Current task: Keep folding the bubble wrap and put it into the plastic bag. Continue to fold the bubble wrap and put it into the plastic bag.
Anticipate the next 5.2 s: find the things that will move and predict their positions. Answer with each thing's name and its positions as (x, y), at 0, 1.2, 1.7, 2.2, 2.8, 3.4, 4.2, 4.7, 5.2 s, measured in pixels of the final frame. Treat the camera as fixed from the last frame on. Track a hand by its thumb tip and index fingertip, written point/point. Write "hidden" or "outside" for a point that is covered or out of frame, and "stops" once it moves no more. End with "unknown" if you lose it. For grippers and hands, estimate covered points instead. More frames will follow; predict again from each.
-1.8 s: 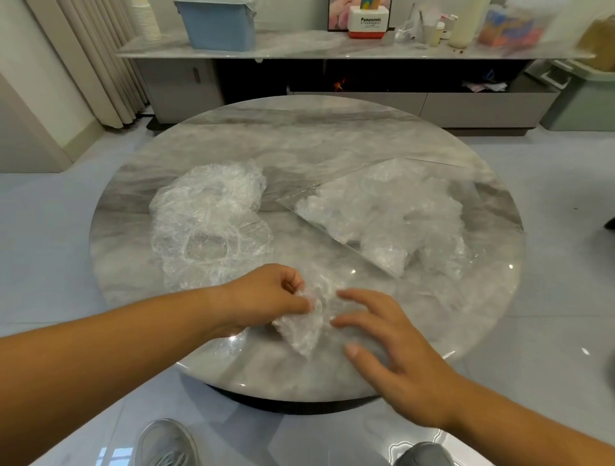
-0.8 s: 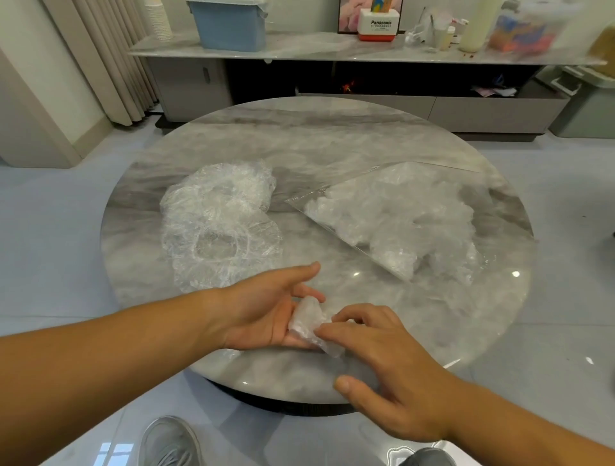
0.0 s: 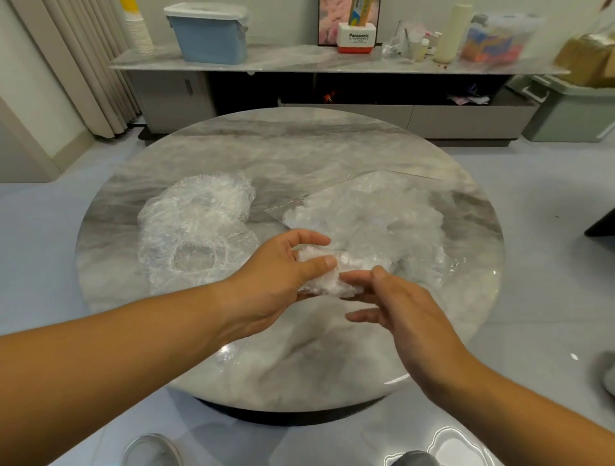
clear plastic wrap cap: (332, 272) (427, 222) (422, 218) (422, 218) hidden hidden hidden hidden hidden
clear plastic wrap cap: (197, 259) (197, 259) (197, 259) (197, 259) (215, 268) (267, 294) (261, 295) (275, 308) (274, 296)
left hand: (334, 260)/(332, 243) (425, 258)/(411, 210) (385, 263)/(391, 223) (270, 281)/(267, 263) (221, 323)/(241, 308) (227, 289)/(223, 252) (199, 237)/(218, 235) (220, 246)/(236, 277) (221, 259)/(218, 237)
right hand: (372, 257)/(340, 275) (486, 202)/(432, 233) (476, 204)/(436, 229) (290, 289)/(283, 280) (239, 334)/(237, 310) (313, 334)/(300, 325) (283, 354)/(275, 328) (314, 325)/(322, 355) (300, 340)/(287, 337)

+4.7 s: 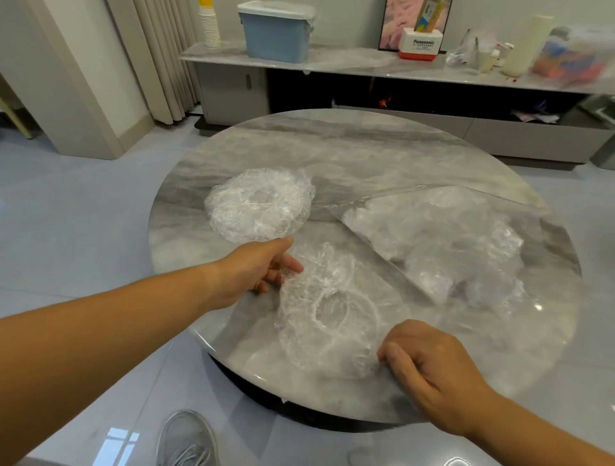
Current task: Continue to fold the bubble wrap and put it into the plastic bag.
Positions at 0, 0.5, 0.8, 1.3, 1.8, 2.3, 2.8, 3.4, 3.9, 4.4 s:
clear plastic wrap cap: (333, 309) (338, 297) (344, 306) (342, 307) (348, 313) (341, 326) (327, 325) (349, 341) (355, 331) (352, 342)
left hand: (289, 240)/(300, 273) (293, 254)/(288, 232) (335, 356)/(320, 331) (326, 307)/(310, 293) (329, 310)/(312, 246) (337, 334)/(325, 253) (312, 313)/(291, 313) (333, 332)/(352, 322) (346, 314)/(348, 303) (370, 335)/(349, 326)
right hand: (392, 335)/(388, 366) (376, 347)/(354, 342) (374, 343)/(353, 327) (363, 331)/(352, 325) (362, 264)/(354, 289) (355, 363)/(348, 353) (353, 387)/(341, 337) (366, 377)/(356, 351) (363, 393)/(356, 365) (388, 392)/(371, 358)

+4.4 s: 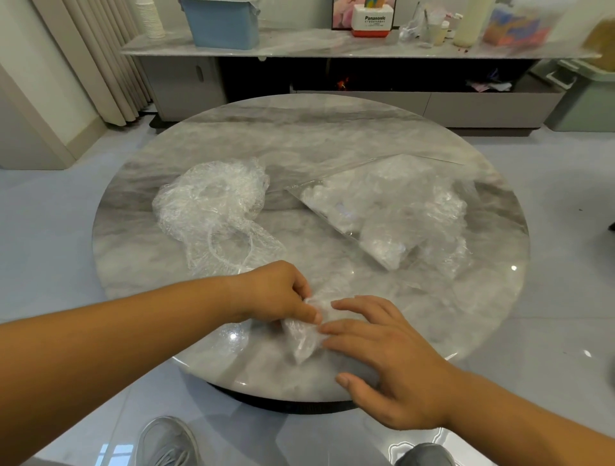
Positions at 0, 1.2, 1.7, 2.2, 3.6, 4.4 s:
clear plastic wrap cap: (309, 327) (295, 314) (314, 267) (490, 212) (374, 221) hidden
clear plastic bag: (392, 213) (392, 213) (392, 213) (402, 219) (373, 221) (366, 219)
left hand: (323, 318)/(305, 312) (302, 257)/(321, 307) (320, 270)/(322, 248) (407, 204)/(421, 215) (395, 286)/(384, 238) (383, 293)/(376, 242)
right hand: (339, 372)/(323, 341) (319, 358)/(304, 309) (352, 286)/(325, 278) (589, 183)/(510, 211) (439, 175)/(390, 203) (448, 184)/(395, 209)

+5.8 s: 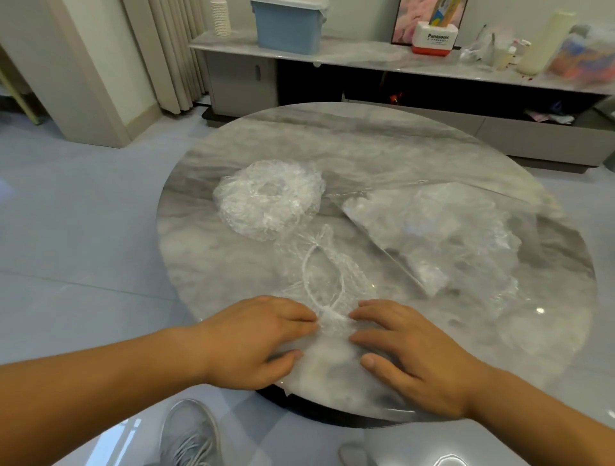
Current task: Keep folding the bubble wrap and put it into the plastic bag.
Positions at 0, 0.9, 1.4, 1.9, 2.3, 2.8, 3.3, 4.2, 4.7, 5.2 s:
clear plastic wrap cap: (324, 277) (340, 292) (341, 291) (328, 285) (329, 301) (329, 311) (318, 329) (316, 353) (333, 330) (369, 320)
left hand: (298, 355)/(317, 329) (312, 309)/(310, 304) (315, 306)/(298, 290) (317, 309)/(301, 235) (306, 322)/(314, 239) (314, 326)/(314, 244) (314, 341)/(318, 264) (325, 331)/(294, 331) (329, 319)/(321, 310) (321, 325)/(350, 306)
right hand: (361, 351)/(346, 340) (369, 325)/(360, 323) (368, 339)/(351, 329) (348, 252)/(344, 278) (347, 244)/(337, 274) (359, 252)/(338, 273) (349, 391)/(340, 351) (345, 395)/(337, 368) (342, 401)/(337, 360) (369, 383)/(356, 348)

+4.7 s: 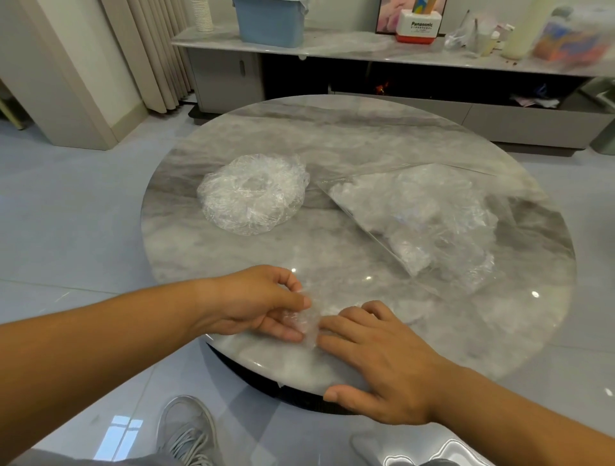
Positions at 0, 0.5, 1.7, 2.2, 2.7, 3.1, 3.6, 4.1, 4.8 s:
clear plastic wrap cap: (309, 317) (342, 306) (335, 287) (352, 311) (348, 303) (389, 274) (515, 244) (464, 208) hidden
clear plastic bag: (420, 221) (420, 221) (420, 221) (420, 221) (420, 221) (420, 221) (430, 219) (421, 219) (395, 226)
left hand: (310, 308)/(303, 300) (303, 314)/(332, 295) (338, 289)/(349, 277) (344, 318)/(365, 315) (345, 297)/(353, 292) (391, 261)/(381, 250) (487, 263)/(469, 235) (469, 276)/(448, 217) (444, 280)/(434, 237)
right hand: (322, 385)/(320, 347) (348, 367)/(336, 334) (388, 298)/(355, 284) (407, 278)/(363, 287) (377, 322)/(350, 313) (442, 253)/(403, 277) (614, 220)/(527, 246) (556, 184)/(476, 196) (506, 150)/(432, 182)

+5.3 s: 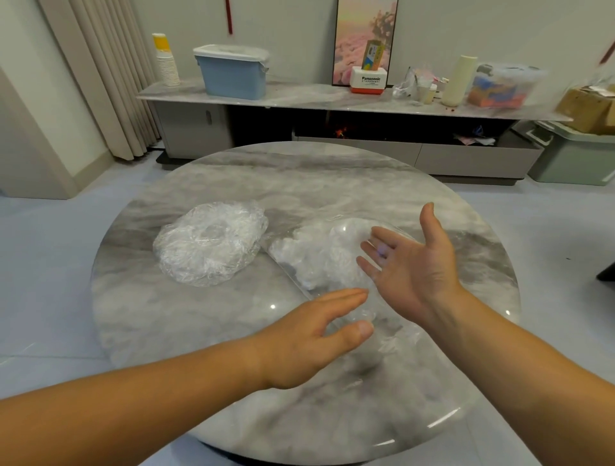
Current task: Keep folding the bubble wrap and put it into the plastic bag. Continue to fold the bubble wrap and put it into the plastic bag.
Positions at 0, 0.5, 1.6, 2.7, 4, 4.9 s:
clear plastic wrap cap: hidden hidden hidden (279, 362) (289, 348) (267, 368)
clear plastic wrap cap: hidden hidden hidden (246, 300) (202, 298) (202, 298)
clear plastic bag: (346, 269) (347, 269) (364, 264) stops
left hand: (368, 325)/(367, 289) (367, 324)/(369, 287) (231, 280)/(229, 269) (252, 331)/(247, 289) (269, 350)/(257, 327) (272, 406)/(281, 311)
right hand: (427, 202)/(370, 234) (453, 243)/(406, 257) (292, 321)/(298, 299) (332, 404)/(319, 402) (308, 345)/(303, 332) (299, 433)/(284, 389)

